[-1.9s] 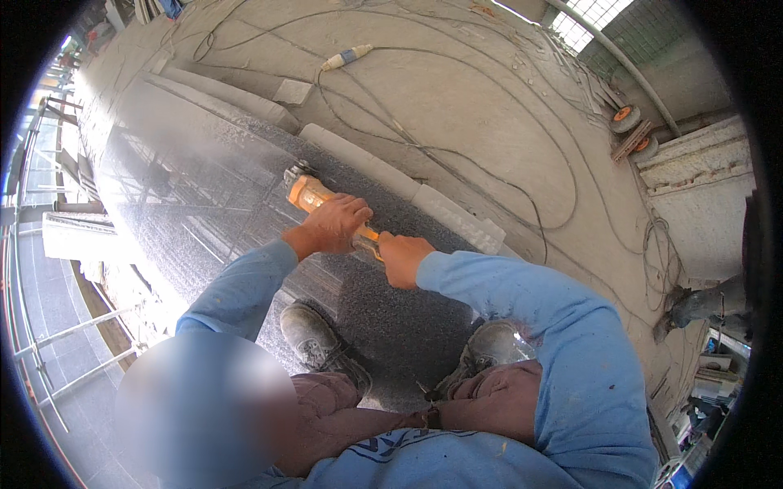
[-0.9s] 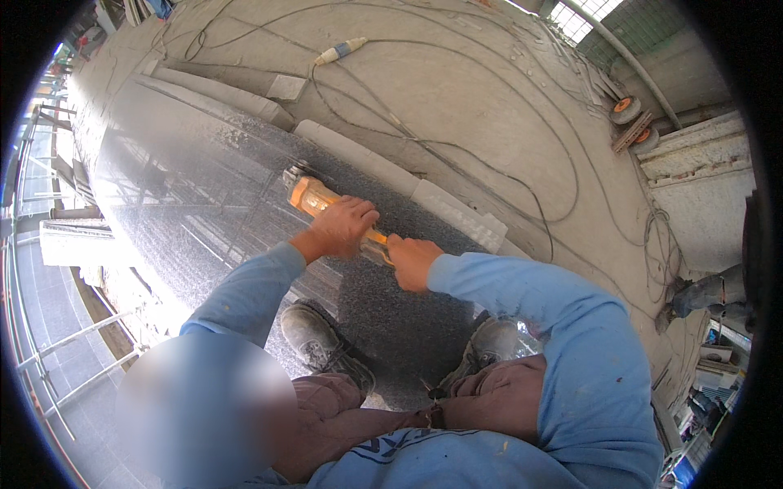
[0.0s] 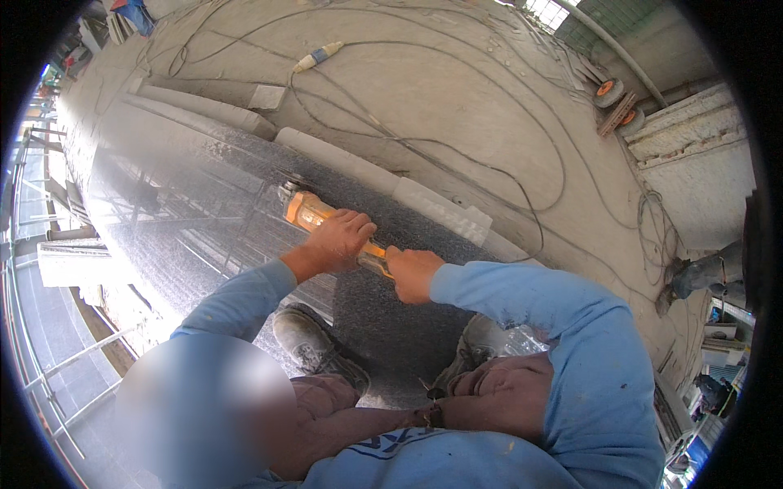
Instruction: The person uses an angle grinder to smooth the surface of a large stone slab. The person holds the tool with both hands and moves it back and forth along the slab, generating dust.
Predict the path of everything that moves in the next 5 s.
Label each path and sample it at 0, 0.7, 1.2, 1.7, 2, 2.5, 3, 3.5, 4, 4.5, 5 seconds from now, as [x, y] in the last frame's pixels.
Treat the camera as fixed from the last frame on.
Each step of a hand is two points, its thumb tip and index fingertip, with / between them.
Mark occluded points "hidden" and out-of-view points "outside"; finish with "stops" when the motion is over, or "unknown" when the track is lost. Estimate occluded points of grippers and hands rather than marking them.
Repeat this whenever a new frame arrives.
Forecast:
orange angle grinder: [321, 216] [312, 210] [302, 205] [327, 220] [326, 218] [313, 211] [307, 208] [330, 220] [329, 219] [317, 212] [307, 205]
left hand: [354, 251]/[371, 230] [349, 248]/[365, 223] [338, 240]/[351, 217] [366, 257]/[380, 234] [365, 254]/[377, 233] [353, 247]/[366, 223] [346, 245]/[359, 220] [374, 257]/[386, 234] [370, 260]/[384, 234] [352, 250]/[369, 224] [339, 243]/[356, 217]
right hand: [404, 286]/[399, 264] [395, 274]/[391, 254] [382, 268]/[378, 248] [413, 289]/[410, 269] [412, 286]/[409, 266] [398, 269]/[396, 253] [389, 265]/[388, 248] [419, 289]/[419, 265] [415, 287]/[414, 268] [401, 277]/[397, 257] [385, 270]/[379, 248]

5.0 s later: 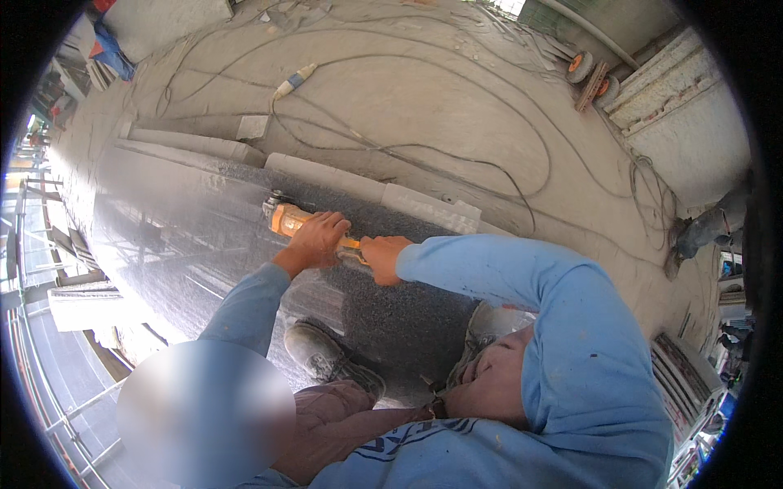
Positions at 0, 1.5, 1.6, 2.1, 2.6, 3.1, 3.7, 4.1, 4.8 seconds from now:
orange angle grinder: [300, 222] [316, 231] [316, 231] [304, 225] [329, 236] [335, 239] [320, 234] [311, 229] [333, 239]
left hand: [335, 254]/[347, 227] [354, 262]/[366, 236] [353, 261]/[366, 235] [340, 255]/[351, 230] [369, 267]/[380, 243] [378, 269]/[389, 247] [362, 266]/[374, 237] [351, 257]/[361, 233] [374, 268]/[386, 244]
right hand: [381, 274]/[373, 253] [406, 282]/[396, 264] [405, 282]/[395, 263] [386, 274]/[377, 256] [419, 292]/[412, 271] [429, 291]/[422, 274] [410, 280]/[404, 264] [399, 277]/[392, 260] [424, 292]/[418, 273]

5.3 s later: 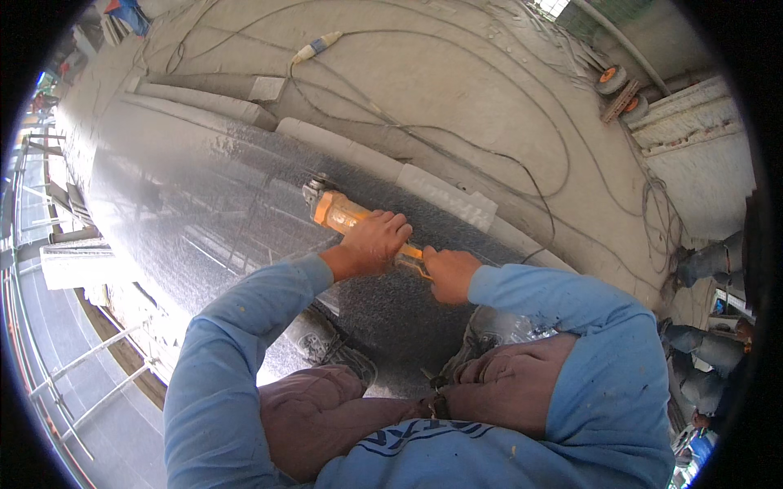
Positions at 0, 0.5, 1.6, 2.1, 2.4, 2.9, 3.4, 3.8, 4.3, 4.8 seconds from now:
orange angle grinder: [349, 218] [337, 210] [340, 214] [349, 219] [340, 212] [324, 204] [340, 213] [362, 224] [343, 217] [325, 197]
left hand: [388, 254]/[405, 232] [376, 250]/[393, 223] [377, 250]/[395, 226] [390, 259]/[408, 233] [381, 252]/[397, 225] [359, 240]/[376, 214] [379, 248]/[395, 226] [399, 263]/[416, 239] [383, 254]/[399, 230] [369, 235]/[381, 214]
right hand: [440, 283]/[435, 264] [427, 272]/[421, 254] [431, 282]/[424, 260] [443, 286]/[438, 265] [431, 277]/[426, 259] [409, 266]/[404, 245] [428, 280]/[423, 259] [452, 293]/[448, 273] [435, 283]/[427, 263] [411, 265]/[405, 243]

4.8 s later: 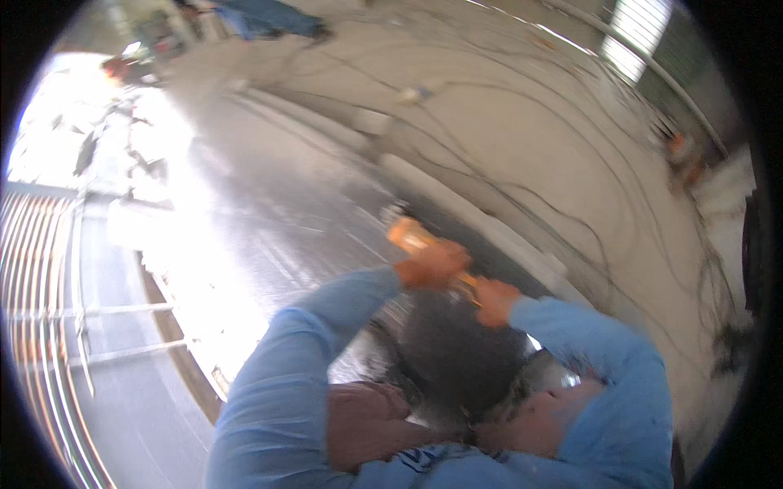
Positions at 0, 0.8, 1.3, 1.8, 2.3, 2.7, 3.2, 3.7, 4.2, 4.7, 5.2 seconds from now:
orange angle grinder: [420, 243] [447, 270] [443, 267] [430, 258] [430, 259] [446, 272] [445, 271] [436, 263] [429, 256] [450, 276] [442, 271]
left hand: [451, 286]/[466, 269] [479, 308]/[492, 289] [479, 304]/[489, 291] [453, 299]/[473, 278] [453, 297]/[472, 276] [473, 310]/[490, 294] [470, 313]/[490, 293] [460, 303]/[478, 285] [452, 297]/[472, 276] [476, 318]/[493, 300] [468, 309]/[485, 292]
right hand: [483, 319]/[481, 299] [508, 339]/[513, 318] [508, 338]/[507, 321] [494, 327]/[492, 309] [492, 328]/[492, 308] [509, 347]/[510, 326] [510, 343]/[508, 324] [500, 332]/[499, 314] [492, 325]/[491, 306] [510, 351]/[512, 331] [505, 339]/[505, 321]

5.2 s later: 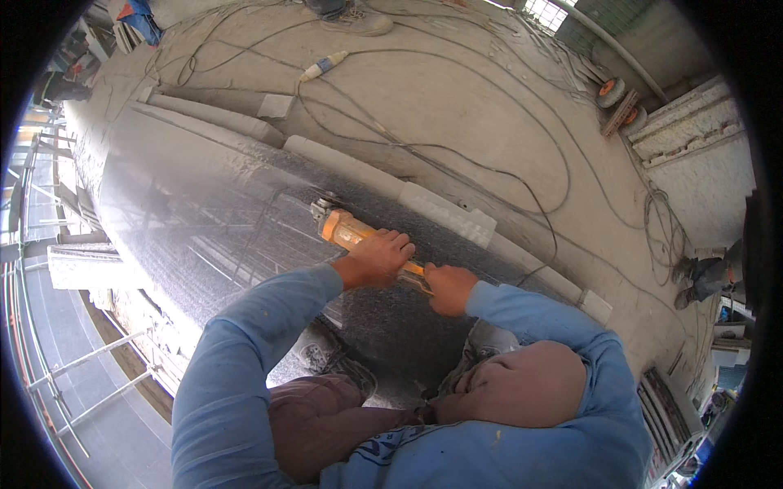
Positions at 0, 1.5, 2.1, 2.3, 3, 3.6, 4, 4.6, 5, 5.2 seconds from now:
orange angle grinder: [357, 237] [366, 242] [349, 233] [346, 230] [372, 245] [372, 245] [357, 237] [361, 240] [381, 250] [386, 253]
left hand: [393, 272]/[407, 251] [400, 279]/[415, 258] [384, 266]/[398, 245] [379, 264]/[395, 242] [406, 281]/[425, 259] [407, 282]/[423, 261] [390, 272]/[406, 250] [392, 275]/[410, 252] [418, 285]/[432, 265] [422, 289]/[436, 269]
right hand: [438, 297]/[434, 278] [446, 300]/[445, 288] [425, 286]/[423, 273] [423, 285]/[419, 269] [454, 308]/[451, 289] [454, 305]/[451, 290] [436, 294]/[431, 279] [438, 297]/[435, 283] [464, 312]/[462, 295] [469, 313]/[467, 297]

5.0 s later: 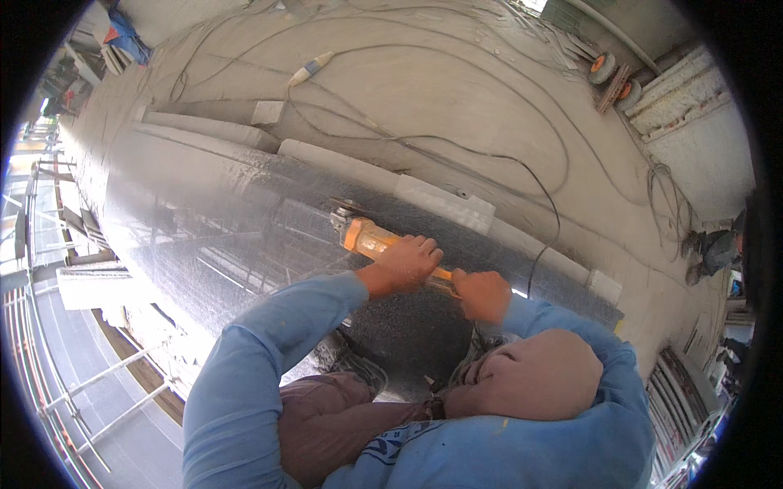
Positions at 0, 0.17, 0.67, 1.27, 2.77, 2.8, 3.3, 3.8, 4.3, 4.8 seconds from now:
orange angle grinder: [380, 244] [385, 247] [370, 240] [353, 230] [364, 236] [364, 236] [369, 237] [390, 247] [376, 242] [360, 232]
left hand: [420, 276]/[433, 256] [425, 280]/[437, 259] [408, 273]/[420, 253] [387, 266]/[403, 240] [404, 276]/[417, 251] [403, 275]/[416, 250] [411, 269]/[422, 251] [435, 285]/[444, 267] [418, 277]/[429, 258] [400, 270]/[412, 247]
right hand: [469, 300]/[465, 284] [473, 301]/[470, 286] [454, 290]/[450, 276] [436, 280]/[431, 264] [450, 286]/[448, 274] [449, 285]/[447, 272] [455, 290]/[452, 275] [478, 304]/[477, 289] [462, 291]/[460, 279] [446, 282]/[443, 267]

